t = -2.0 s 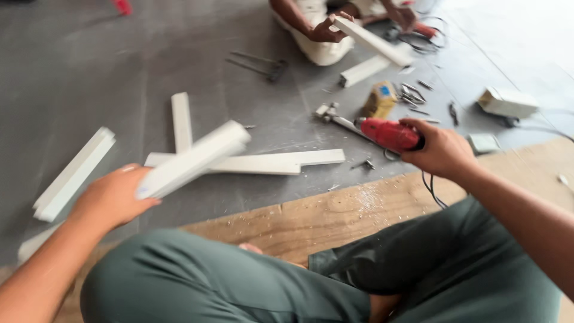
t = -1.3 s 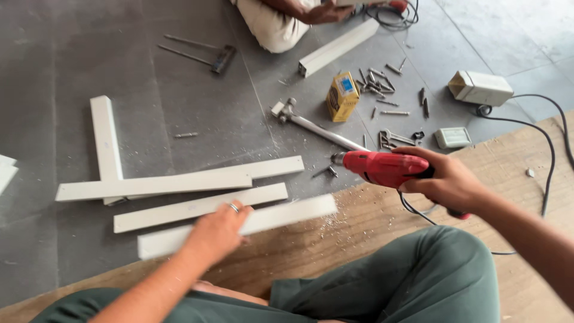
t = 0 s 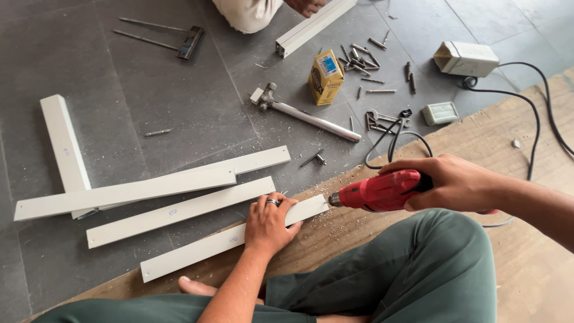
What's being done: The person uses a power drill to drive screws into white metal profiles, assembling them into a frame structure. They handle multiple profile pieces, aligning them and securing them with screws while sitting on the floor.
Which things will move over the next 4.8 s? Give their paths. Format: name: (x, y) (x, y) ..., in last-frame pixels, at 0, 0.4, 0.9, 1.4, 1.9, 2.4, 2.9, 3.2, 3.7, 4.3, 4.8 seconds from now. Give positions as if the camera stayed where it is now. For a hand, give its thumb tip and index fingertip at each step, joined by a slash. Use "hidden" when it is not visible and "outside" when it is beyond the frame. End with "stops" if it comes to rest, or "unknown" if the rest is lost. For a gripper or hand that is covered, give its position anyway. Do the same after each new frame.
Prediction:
red power drill: (386, 191) (385, 192) (367, 191) (357, 195) (350, 198) (351, 194) (356, 193) (354, 194) (350, 199) (350, 201) (345, 205)
right hand: (405, 211)/(381, 172) (402, 209)/(379, 169) (379, 216)/(355, 173) (387, 211)/(340, 181) (377, 203)/(328, 191) (381, 210)/(336, 184) (387, 215)/(346, 178) (382, 217)/(343, 180) (384, 215)/(335, 187) (380, 208)/(335, 190) (374, 207)/(331, 197)

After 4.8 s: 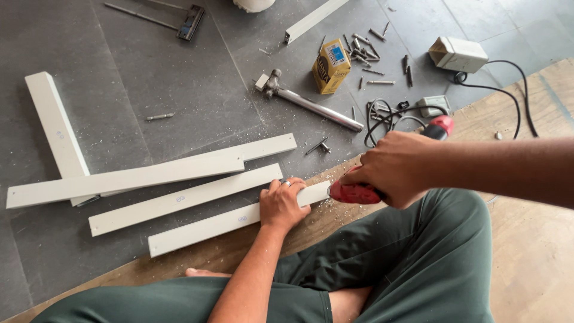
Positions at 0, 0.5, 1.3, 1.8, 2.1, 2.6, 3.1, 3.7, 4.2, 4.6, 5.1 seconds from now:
red power drill: (361, 191) (391, 159) (389, 179) (384, 177) (392, 172) (371, 182) (362, 186) (358, 186) (388, 168) (382, 164) (382, 165)
white metal profile: (240, 217) (240, 223) (244, 228) (244, 227) (243, 227) (244, 228) (245, 227) (244, 225) (244, 209) (238, 196) (257, 159)
left hand: (306, 207)/(302, 189) (305, 205)/(298, 187) (308, 216)/(306, 194) (312, 215)/(304, 193) (313, 215)/(304, 194) (313, 213)/(306, 195) (314, 213)/(308, 194) (314, 214)/(310, 192) (309, 187)/(302, 166) (317, 149)/(306, 122) (294, 121)/(268, 93)
right hand: (389, 192)/(345, 183) (427, 177)/(374, 146) (412, 202)/(375, 164) (403, 196)/(376, 162) (394, 178)/(390, 166) (405, 191)/(353, 172) (388, 188)/(341, 181) (391, 181)/(345, 182) (419, 180)/(374, 156) (408, 178)/(374, 155) (406, 178)/(373, 155)

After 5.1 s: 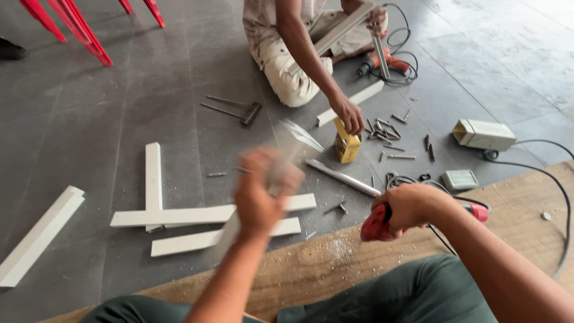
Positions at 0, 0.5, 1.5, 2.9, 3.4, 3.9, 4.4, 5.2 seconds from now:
red power drill: (381, 223) (385, 222) (371, 227) (346, 229) (346, 230) (347, 229) (365, 187) (367, 230)
white metal profile: (258, 196) (259, 278) (255, 262) (255, 262) (255, 262) (255, 262) (255, 262) (248, 267)
left hand: (287, 173)/(269, 153) (196, 266)/(179, 271) (318, 262)/(312, 239) (318, 262)/(314, 239) (318, 262)/(314, 239) (318, 262)/(315, 240) (317, 259)/(312, 241) (317, 264)/(311, 240)
right hand: (402, 236)/(376, 214) (406, 237)/(379, 212) (386, 245)/(365, 211) (372, 239)/(341, 223) (373, 237)/(339, 225) (372, 234)/(337, 225) (390, 208)/(354, 179) (390, 250)/(358, 216)

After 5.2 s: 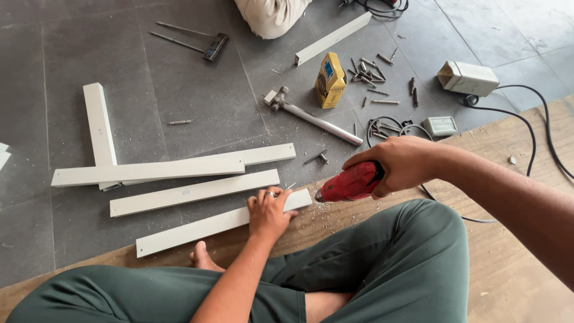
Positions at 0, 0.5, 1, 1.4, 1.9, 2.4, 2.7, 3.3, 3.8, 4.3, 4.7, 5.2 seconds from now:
red power drill: (353, 181) (349, 180) (348, 180) (335, 195) (327, 181) (329, 192) (322, 189) (320, 194) (322, 189) (352, 177) stops
white metal profile: (224, 222) (225, 221) (224, 220) (223, 222) (226, 219) (225, 212) (226, 214) (226, 216) (225, 217) (222, 204) (213, 190) (158, 190)
left hand: (297, 214)/(291, 192) (295, 212)/(290, 190) (296, 212)/(290, 191) (296, 210)/(292, 190) (297, 211)/(293, 190) (297, 210)/(294, 189) (298, 210)/(295, 190) (297, 211)/(294, 190) (297, 211)/(294, 189) (289, 191)/(285, 166) (288, 167)/(280, 142) (242, 178)/(241, 155)
right hand: (377, 202)/(344, 167) (371, 198)/(343, 165) (359, 192)/(349, 166) (358, 209)/(333, 181) (338, 200)/(325, 172) (359, 195)/(314, 192) (353, 190)/(313, 191) (348, 193)/(311, 187) (345, 192)/(308, 183) (374, 196)/(345, 165) stops

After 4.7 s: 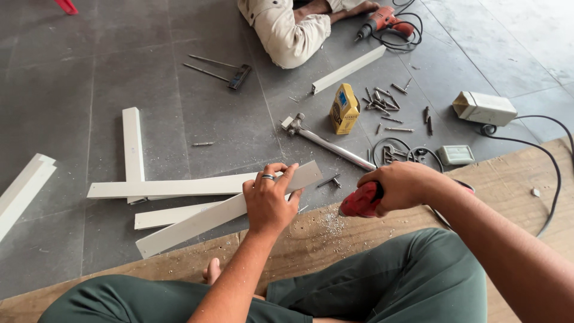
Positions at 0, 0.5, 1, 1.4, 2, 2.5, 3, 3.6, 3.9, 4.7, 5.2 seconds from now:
red power drill: (364, 200) (360, 202) (359, 199) (371, 201) (361, 211) (363, 212) (344, 215) (337, 217) (334, 216) stops
white metal profile: (230, 209) (180, 206) (159, 179) stops
white metal profile: (184, 214) (184, 214) (211, 208) (233, 228) (235, 248) (233, 249) (232, 248) (226, 247) stops
left hand: (301, 190)/(294, 165) (257, 198)/(258, 177) (276, 207)/(274, 183) (297, 223)/(296, 201) (303, 239)/(302, 215) stops
right hand: (385, 218)/(362, 191) (383, 221)/(360, 193) (377, 216)/(359, 187) (384, 220)/(370, 185) (374, 229)/(355, 194) (372, 228)/(358, 195) (362, 234)/(340, 202) (361, 222)/(319, 211) (359, 217)/(320, 214) (362, 222)/(321, 217) (363, 225)/(323, 219)

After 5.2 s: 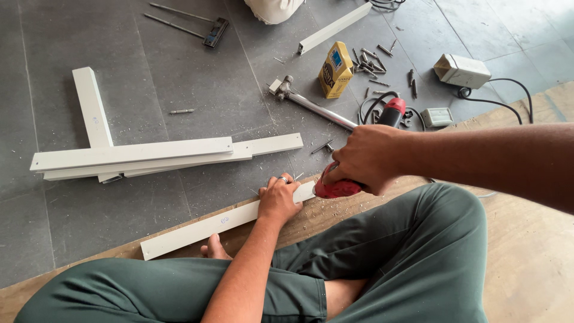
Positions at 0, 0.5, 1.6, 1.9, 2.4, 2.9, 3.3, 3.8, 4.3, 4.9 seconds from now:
red power drill: (341, 184) (342, 184) (364, 180) (366, 177) (353, 182) (345, 179) (346, 185) (341, 185) stops
left hand: (301, 204)/(300, 183) (302, 203)/(300, 182) (313, 211)/(301, 193) stops
right hand: (373, 188)/(330, 184) (373, 187)/(329, 185) (382, 201)/(356, 165) (376, 191)/(361, 162) (375, 198)/(343, 168) (356, 196)/(346, 167) (371, 198)/(332, 175) (375, 187)/(327, 185) stops

